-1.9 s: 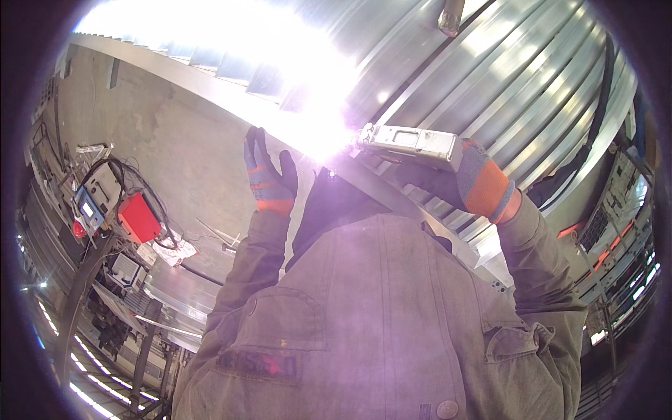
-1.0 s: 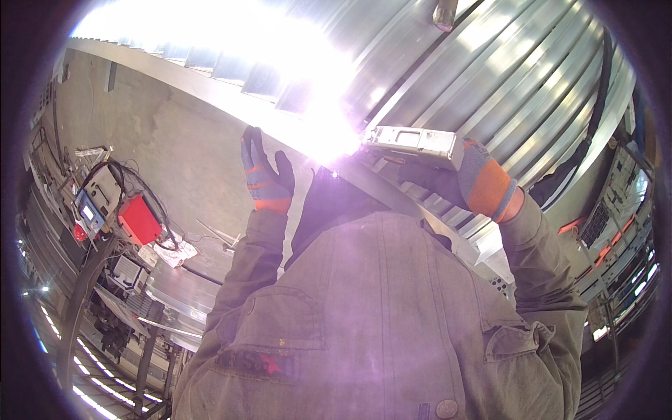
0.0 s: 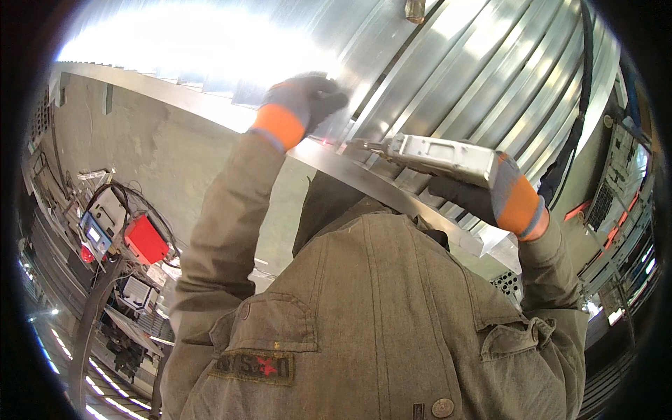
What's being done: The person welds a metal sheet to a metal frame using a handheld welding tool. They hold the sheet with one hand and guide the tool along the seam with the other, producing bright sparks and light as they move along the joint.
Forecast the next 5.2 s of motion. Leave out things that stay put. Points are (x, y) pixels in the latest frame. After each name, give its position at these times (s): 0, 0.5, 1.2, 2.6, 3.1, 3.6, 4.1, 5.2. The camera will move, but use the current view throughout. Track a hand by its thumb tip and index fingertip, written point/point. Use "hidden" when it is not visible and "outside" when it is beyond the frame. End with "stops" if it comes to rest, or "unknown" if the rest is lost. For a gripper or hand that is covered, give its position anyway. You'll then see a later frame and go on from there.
silver handheld laser welding gun: (436, 157) (447, 179) (425, 165) (416, 160) (420, 162) stops
left hand: (346, 99)/(332, 89) (376, 116)/(349, 117) (366, 113)/(341, 108) (359, 112)/(335, 107) (358, 109)/(334, 106) (360, 118)/(341, 110) (366, 115)/(339, 115) (368, 116)/(346, 106)
right hand: (437, 192)/(430, 163) (444, 211)/(444, 180) (435, 193)/(422, 168) (436, 187)/(428, 164) (432, 186)/(417, 168) (430, 181)/(417, 168) (434, 190)/(425, 170) (436, 191)/(433, 172)

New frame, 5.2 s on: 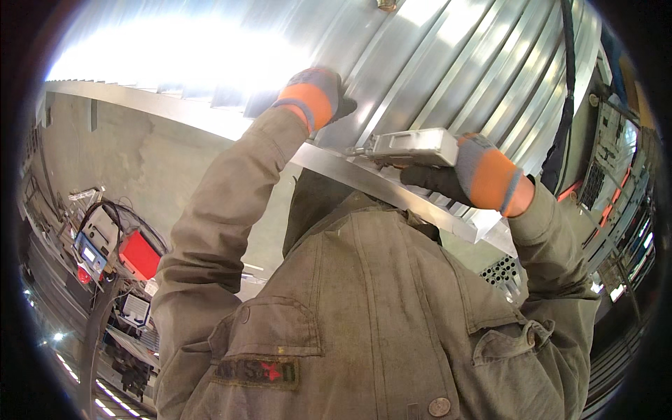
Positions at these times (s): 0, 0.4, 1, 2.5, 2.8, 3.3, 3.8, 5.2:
silver handheld laser welding gun: (412, 148) (464, 186) (468, 198) (501, 227) (508, 239) (565, 331) (494, 403) (544, 289)
left hand: (351, 106)/(328, 99) (360, 108)/(337, 96) (376, 111)/(349, 118) (387, 136)/(377, 130) (354, 151)/(353, 149) (360, 186)/(353, 180) (454, 206)/(447, 201) (312, 173)/(308, 165)
right hand: (428, 177)/(422, 157) (463, 218)/(466, 188) (468, 222)/(474, 195) (495, 239)/(524, 219) (492, 246)/(525, 232) (563, 315)/(572, 302) (478, 270)/(478, 259) (529, 306)/(540, 298)

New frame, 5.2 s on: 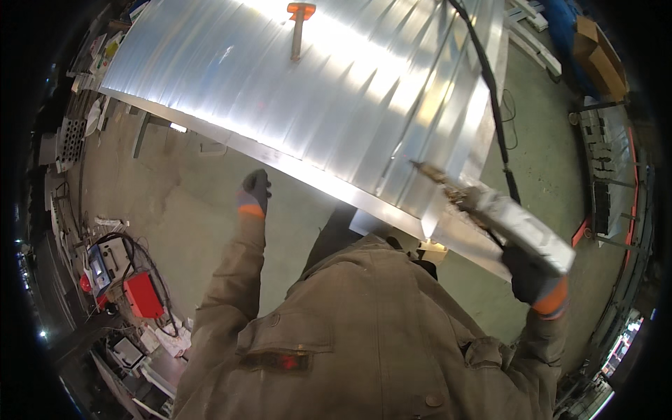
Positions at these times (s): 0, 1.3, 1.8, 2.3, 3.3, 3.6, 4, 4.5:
silver handheld laser welding gun: (509, 220) (341, 138) (342, 142) (341, 148) (339, 146) (344, 150) (350, 153) (351, 152)
left hand: (263, 171)/(265, 173) (298, 123)/(297, 133) (297, 121)/(297, 130) (293, 122)/(299, 133) (291, 122)/(295, 130) (221, 116)/(223, 121) (211, 150)/(214, 157) (214, 152)/(219, 157)
right hand: (503, 259)/(510, 236) (340, 152)/(335, 147) (343, 156)/(336, 148) (344, 161)/(338, 154) (356, 154)/(343, 150) (360, 159)/(348, 154) (359, 160)/(352, 161) (360, 160)/(351, 159)

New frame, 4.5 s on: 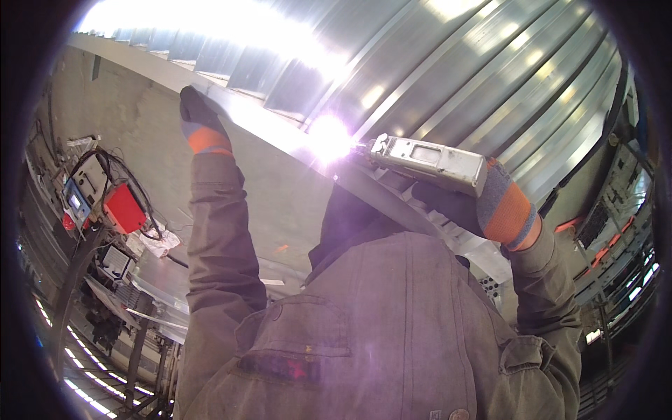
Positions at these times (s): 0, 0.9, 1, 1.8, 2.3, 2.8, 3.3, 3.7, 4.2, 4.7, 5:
silver handheld laser welding gun: (424, 161) (468, 172) (485, 194) (477, 207) (475, 196) (476, 204) (478, 205) (478, 202) (458, 188) (449, 184) (448, 184)
left hand: (183, 91)/(193, 86) (240, 61)/(233, 53) (329, 77)/(328, 70) (380, 101)/(371, 106) (392, 105)/(367, 101) (430, 125)/(404, 123) (436, 124)/(403, 125) (438, 130)/(411, 114) (433, 124)/(405, 121) (431, 124)/(403, 121) (431, 130)/(403, 110)
right hand: (438, 193)/(420, 166) (456, 211)/(449, 177) (469, 228)/(467, 190) (472, 240)/(469, 212) (470, 226)/(459, 199) (468, 235)/(463, 208) (468, 235)/(462, 207) (466, 232)/(462, 203) (450, 221)/(444, 194) (441, 217)/(433, 188) (440, 217)/(434, 189)

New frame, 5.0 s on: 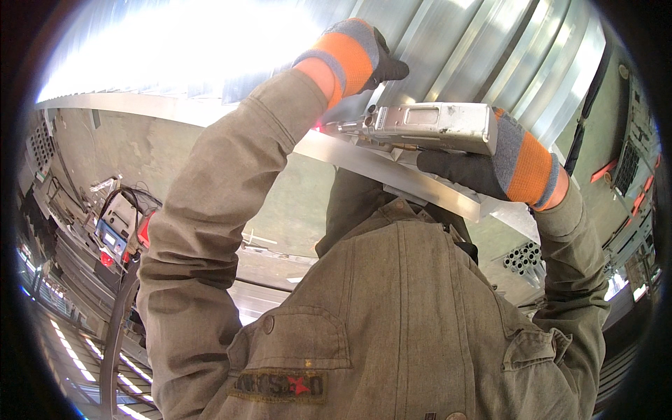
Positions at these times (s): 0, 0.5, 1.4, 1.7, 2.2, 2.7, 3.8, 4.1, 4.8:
silver handheld laser welding gun: (427, 124) (425, 123) (431, 127) (434, 129) (437, 138) (489, 144) (475, 155) (473, 157) (471, 159)
left hand: (405, 76)/(374, 66) (395, 71)/(370, 74) (398, 75)/(371, 66) (406, 72)/(380, 66) (413, 76)/(385, 75) (410, 75)/(382, 67) (405, 69)/(378, 70) (405, 69)/(376, 69) (395, 69)/(371, 75)
right hand: (426, 164)/(415, 134) (439, 165)/(414, 130) (437, 164)/(419, 135) (445, 170)/(426, 137) (447, 175)/(435, 144) (484, 190)/(476, 146) (473, 192)/(459, 157) (472, 192)/(461, 161) (471, 199)/(461, 164)

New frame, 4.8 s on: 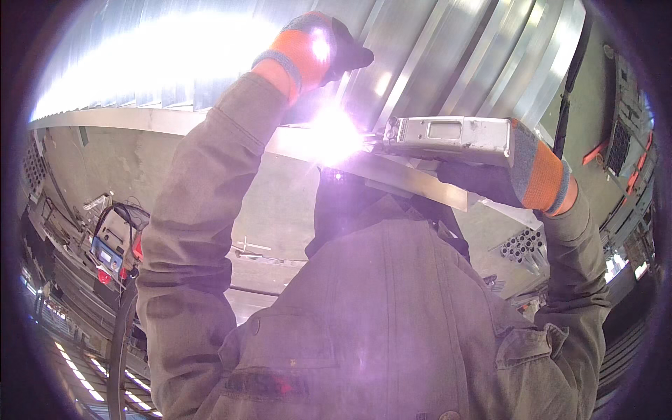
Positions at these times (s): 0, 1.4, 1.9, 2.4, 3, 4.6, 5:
silver handheld laser welding gun: (445, 138) (451, 139) (450, 143) (515, 166) (511, 168) (485, 161) (489, 163)
left hand: (361, 57)/(338, 66) (403, 49)/(384, 50) (438, 64)/(407, 82) (430, 67)/(394, 78) (419, 72)/(385, 68) stops
right hand: (449, 180)/(435, 144) (460, 175)/(439, 147) (451, 182)/(427, 156) (510, 203)/(499, 167) (510, 202)/(498, 171) (486, 196)/(470, 162) (492, 197)/(476, 165)

